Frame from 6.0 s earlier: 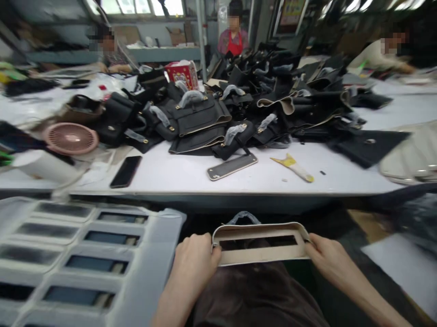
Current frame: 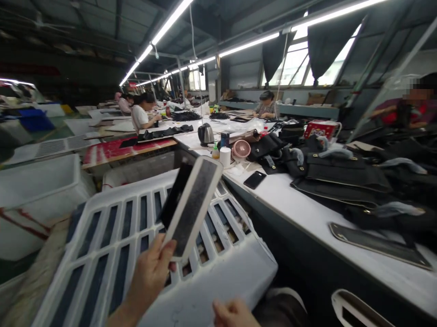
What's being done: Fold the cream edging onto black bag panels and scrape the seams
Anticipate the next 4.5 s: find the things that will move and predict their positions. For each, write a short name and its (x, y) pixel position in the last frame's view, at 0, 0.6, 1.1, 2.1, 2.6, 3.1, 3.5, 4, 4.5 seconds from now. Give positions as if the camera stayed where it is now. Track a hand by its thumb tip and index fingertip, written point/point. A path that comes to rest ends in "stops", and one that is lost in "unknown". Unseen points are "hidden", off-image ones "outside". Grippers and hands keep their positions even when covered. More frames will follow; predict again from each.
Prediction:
black handbag with cream lining: (360, 312) (360, 312) (360, 312) outside outside outside outside outside outside
cream-edged panel with black flap: (191, 206) (419, 306) outside outside outside outside outside outside outside
left hand: (175, 243)/(175, 245) outside (428, 312)/(427, 260) (338, 291)/(343, 298) (342, 292)/(356, 295) unknown
right hand: (222, 284)/(221, 290) outside outside outside outside outside outside (353, 299)/(356, 309) (346, 299)/(347, 304)

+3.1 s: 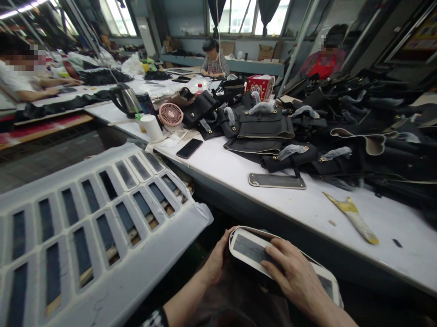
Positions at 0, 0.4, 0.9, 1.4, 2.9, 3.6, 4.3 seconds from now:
black handbag with cream lining: (269, 273) (278, 276) (271, 271) (269, 273) (282, 277) stops
cream-edged panel with black flap: (281, 267) (286, 268) (278, 265) (275, 266) (288, 268) stops
right hand: (265, 260)/(264, 257) (251, 251)/(247, 249) (236, 233)/(238, 239) (234, 234)/(235, 237) (243, 249)/(239, 243) stops

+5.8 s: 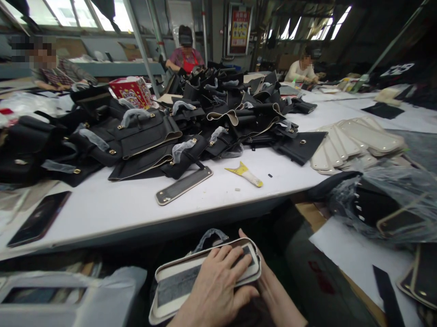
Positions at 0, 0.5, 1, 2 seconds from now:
left hand: (260, 294)/(256, 260) (268, 310)/(259, 263) (250, 269)/(250, 260) (243, 245)/(249, 245)

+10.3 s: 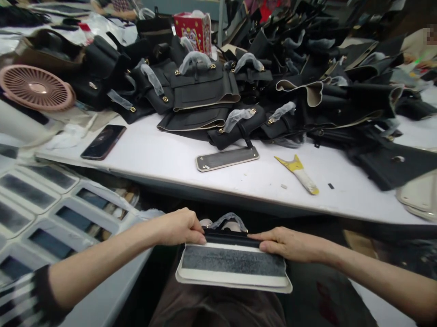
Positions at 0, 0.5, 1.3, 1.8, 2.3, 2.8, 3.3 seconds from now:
black handbag with cream lining: (234, 247) (233, 251) (232, 252) (236, 258) (233, 254) (238, 262) (236, 264)
left hand: (204, 242)/(200, 247) (220, 242)/(219, 239) (270, 294)/(263, 294) (266, 279)/(260, 288) (268, 281)/(263, 288) (268, 283)/(264, 287) (239, 283)/(237, 291)
right hand: (262, 246)/(247, 235) (241, 246)/(233, 235) (262, 255)/(251, 257) unknown

